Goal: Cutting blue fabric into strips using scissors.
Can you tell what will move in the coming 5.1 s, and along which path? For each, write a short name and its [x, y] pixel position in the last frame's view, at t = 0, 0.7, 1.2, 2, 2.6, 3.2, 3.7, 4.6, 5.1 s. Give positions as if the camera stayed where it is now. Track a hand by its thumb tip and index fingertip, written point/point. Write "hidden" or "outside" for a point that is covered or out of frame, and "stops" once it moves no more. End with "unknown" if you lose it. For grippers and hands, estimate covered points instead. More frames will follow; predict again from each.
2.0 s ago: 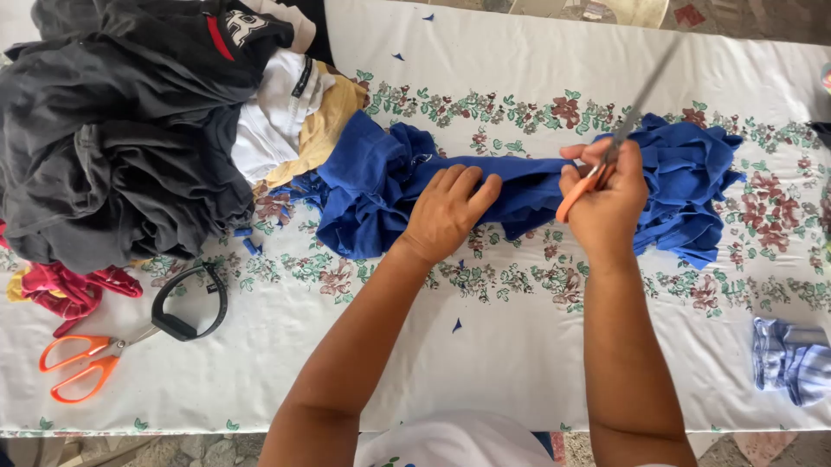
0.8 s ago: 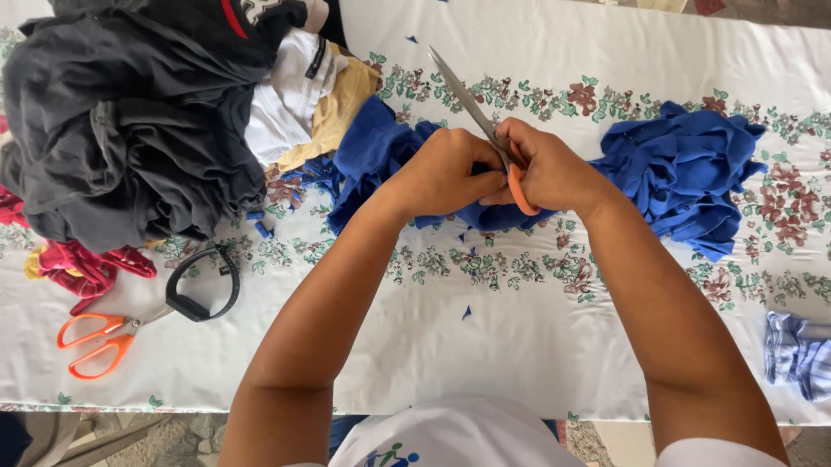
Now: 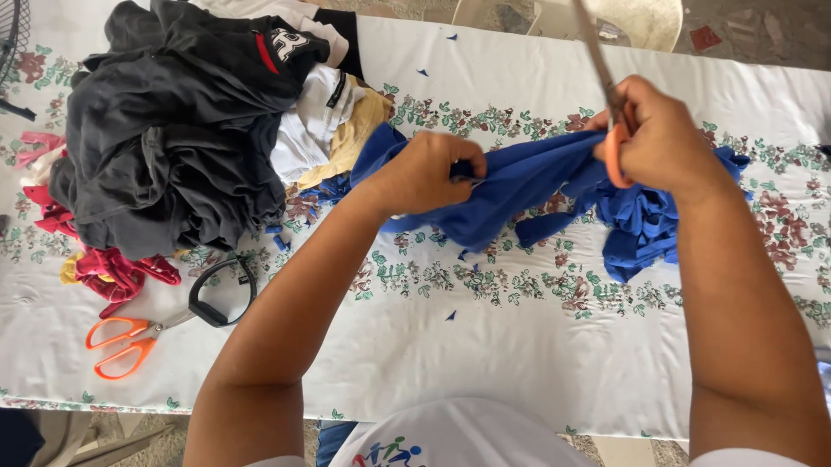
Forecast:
large orange-handled scissors: [612, 106] [794, 122] [776, 131] [666, 85] [618, 117] [712, 69] [584, 252] [585, 168] [564, 186]
blue shirt with white logo: [493, 184] [550, 174] [539, 185] [467, 146] [511, 164] [504, 124] [477, 182] [484, 191] [468, 177]
left hand: [467, 187]/[480, 175] [411, 253]/[413, 247] [403, 237]/[411, 228] [561, 158]/[575, 112] [466, 127]/[474, 118] [441, 75]/[443, 70] [417, 240]/[426, 231] [497, 163]/[477, 122] [516, 254]/[497, 170]
right hand: [598, 141]/[604, 119] [785, 105]/[789, 99] [734, 150]/[768, 122] [628, 121]/[653, 92] [627, 142]/[628, 122] [654, 90]/[690, 74] [564, 273]/[576, 265] [570, 177]/[593, 167] [537, 185]/[540, 182]

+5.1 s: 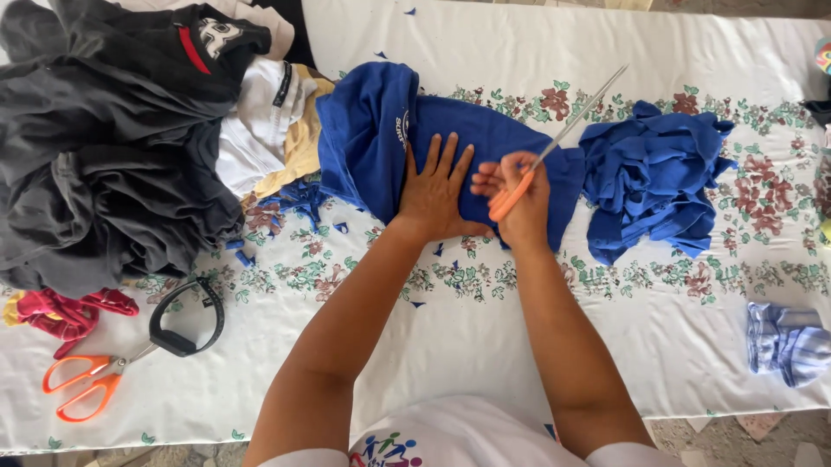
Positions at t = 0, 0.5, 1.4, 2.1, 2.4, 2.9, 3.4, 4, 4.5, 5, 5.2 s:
large orange-handled scissors: [539, 160] [547, 175] [533, 218] [497, 244] [489, 249] [483, 263] [484, 287] [484, 264] [484, 266] [487, 255] [486, 252]
left hand: [491, 236]/[466, 145] [457, 198]/[465, 205] [418, 246]/[432, 247] [481, 202]/[476, 221] [467, 196]/[475, 211] [473, 206]/[480, 218] [482, 183]/[480, 188] [479, 200]/[490, 212] [480, 203]/[488, 221] [481, 211]/[486, 228] [482, 212]/[489, 226]
right hand: [509, 160]/[513, 156] [531, 173]/[530, 158] [507, 224]/[511, 213] [476, 254]/[475, 238] [468, 261]/[469, 249] [467, 264]/[465, 272] [476, 293]/[457, 300] [474, 268]/[468, 296] [473, 271]/[471, 301] [478, 255]/[474, 291] [479, 251]/[473, 287]

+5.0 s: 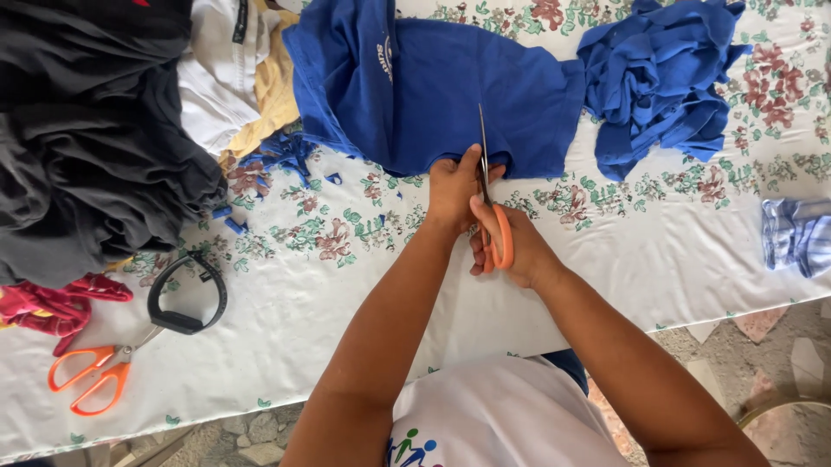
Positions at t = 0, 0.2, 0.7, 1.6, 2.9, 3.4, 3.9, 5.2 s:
large orange-handled scissors: [487, 195] [486, 192] [493, 182] [494, 180] [492, 150] [487, 153] [488, 156] [495, 111]
left hand: [475, 145]/[482, 163] [475, 145]/[486, 159] [478, 153]/[488, 165] [481, 163]/[499, 174] [484, 154]/[489, 177] [486, 145]/[492, 166] [487, 148]/[491, 165] [486, 156]/[491, 165]
right hand: [477, 197]/[477, 235] [478, 192]/[475, 231] [483, 183]/[484, 210] [482, 185]/[478, 207] [482, 147]/[480, 184] [476, 148]/[471, 193] [479, 149]/[475, 194] [489, 102]/[481, 147]

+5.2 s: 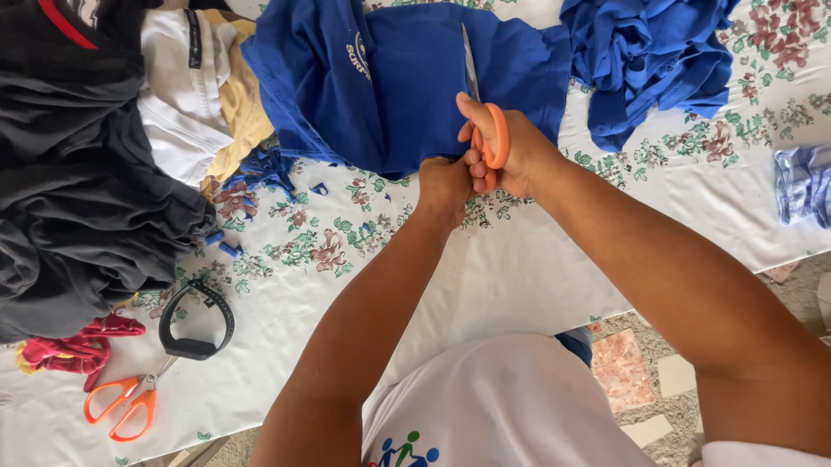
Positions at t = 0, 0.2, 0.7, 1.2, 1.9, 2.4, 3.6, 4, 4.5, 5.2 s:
large orange-handled scissors: [475, 101] [475, 92] [473, 77] [468, 64] [462, 59] [468, 46] [570, 91] [508, 119] [578, 67] [593, 65]
blue shirt with white logo: [396, 88] [397, 88] [404, 85] [400, 81] [401, 91] [402, 88] [349, 96] stops
small blue fabric piece: hidden hidden hidden hidden hidden hidden [444, 132] [478, 144] [446, 127] [441, 158]
left hand: [475, 146]/[482, 155] [480, 150]/[487, 153] [483, 149]/[488, 158] [487, 154]/[492, 160] [488, 158]/[491, 168] [489, 161]/[492, 167] [452, 121]/[440, 116] [478, 146]/[484, 133] [430, 126]/[435, 120] [422, 152]/[420, 139]
right hand: [465, 93]/[467, 140] [464, 83]/[462, 132] [458, 72]/[460, 120] [447, 58]/[453, 102] [441, 60]/[451, 98] [450, 40]/[455, 82] [565, 125]/[575, 95] [480, 153]/[479, 112] [547, 95]/[581, 74] [575, 91]/[595, 69]

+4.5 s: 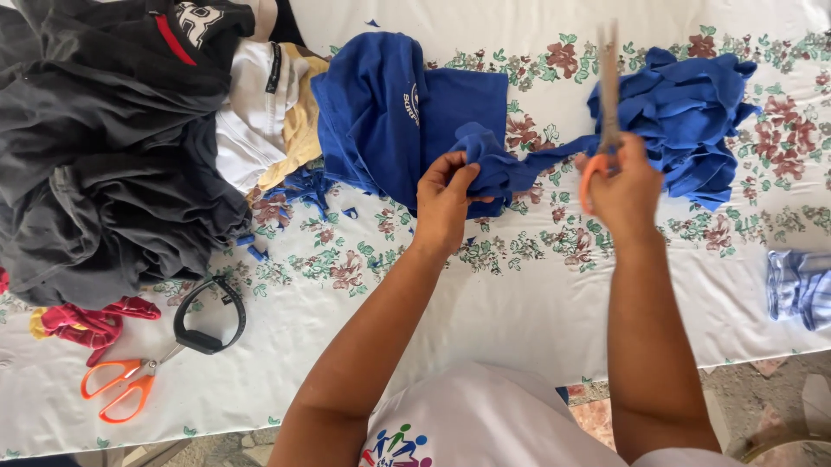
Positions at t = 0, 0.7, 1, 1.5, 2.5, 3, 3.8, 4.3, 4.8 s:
large orange-handled scissors: [609, 139] [622, 140] [504, 147] [621, 106] [561, 147] [570, 103] [632, 36] [641, 46] [703, 37]
blue shirt with white logo: [406, 126] [406, 126] [411, 120] [476, 125] [498, 131] [506, 138] [508, 135] [527, 136] [549, 130]
small blue fabric piece: [491, 166] [480, 193] [472, 210] [362, 197] [297, 202] [313, 198] stops
left hand: [473, 164]/[478, 160] [461, 185]/[461, 173] [455, 203]/[467, 189] [374, 192]/[370, 180] [373, 193]/[380, 173] [450, 127]/[439, 80] [445, 138]/[441, 136] [512, 162]/[489, 128] [490, 115]/[488, 96]
right hand: [578, 157]/[611, 145] [603, 159]/[623, 144] [504, 170]/[515, 140] [616, 132]/[627, 121] [557, 163]/[569, 148] [539, 127]/[568, 103] [584, 73]/[614, 39] [592, 80]/[621, 51] [630, 57]/[668, 23]

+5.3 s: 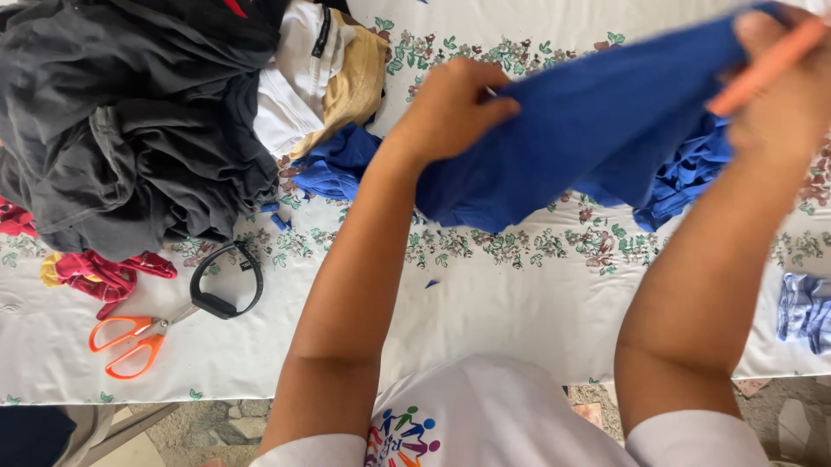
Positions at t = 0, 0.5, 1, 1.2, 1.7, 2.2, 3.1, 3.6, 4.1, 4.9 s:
large orange-handled scissors: [776, 62] [557, 123] [570, 119] [575, 122] [556, 139] [553, 209] [555, 208] [550, 224] [531, 213] [528, 232]
blue shirt with white logo: [578, 130] [527, 134] [525, 133] [521, 126] [520, 128] [515, 128] [519, 122] [527, 116] [531, 112] [533, 120]
left hand: [510, 107]/[510, 87] [482, 201]/[494, 112] [519, 195]/[510, 106] [493, 192]/[507, 159] [482, 202]/[483, 199] [487, 203]/[488, 194] [488, 192]/[493, 180] [494, 160]/[493, 160] [494, 159]/[492, 159] [502, 184]/[508, 174]
right hand: [751, 44]/[767, 35] [537, 150]/[555, 125] [541, 150]/[575, 129] [555, 151]/[576, 135] [533, 168]/[557, 137] [540, 224]/[532, 210] [545, 210]/[527, 214] [559, 235]/[531, 238] [531, 216]/[509, 232] [513, 236]/[522, 265]

